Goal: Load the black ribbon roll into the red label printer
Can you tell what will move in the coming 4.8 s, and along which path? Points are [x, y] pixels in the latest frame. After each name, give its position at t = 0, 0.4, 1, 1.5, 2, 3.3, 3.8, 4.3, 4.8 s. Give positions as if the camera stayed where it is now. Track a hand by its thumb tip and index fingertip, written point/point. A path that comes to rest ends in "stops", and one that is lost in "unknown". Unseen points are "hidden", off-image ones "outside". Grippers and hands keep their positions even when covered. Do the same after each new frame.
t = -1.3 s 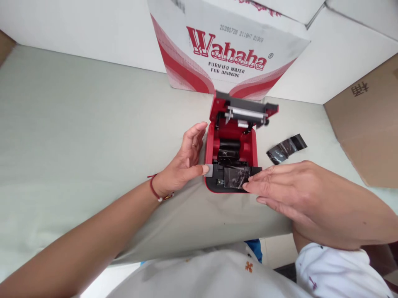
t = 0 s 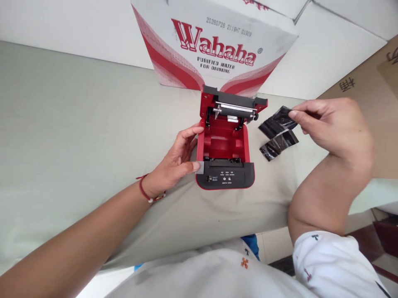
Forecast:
black ribbon roll, thin white core: [275, 123] [261, 130] stops
black ribbon roll, thick white core: [279, 145] [280, 144] [277, 147] [253, 190] [228, 159] [220, 161] [228, 176] stops
left hand: [201, 168]/[203, 130] [201, 168]/[204, 130] [202, 168]/[204, 130] [202, 169]/[205, 130] [203, 167]/[206, 130] [198, 168]/[200, 144] [213, 188]/[219, 194] [213, 191]/[219, 197] unknown
right hand: [292, 116]/[286, 119] [290, 135]/[291, 133] [281, 141]/[285, 138] [258, 173]/[236, 168] [226, 143]/[218, 134] [244, 188]/[228, 185] [250, 140]/[231, 122] [252, 151]/[236, 143] [252, 164]/[244, 171]

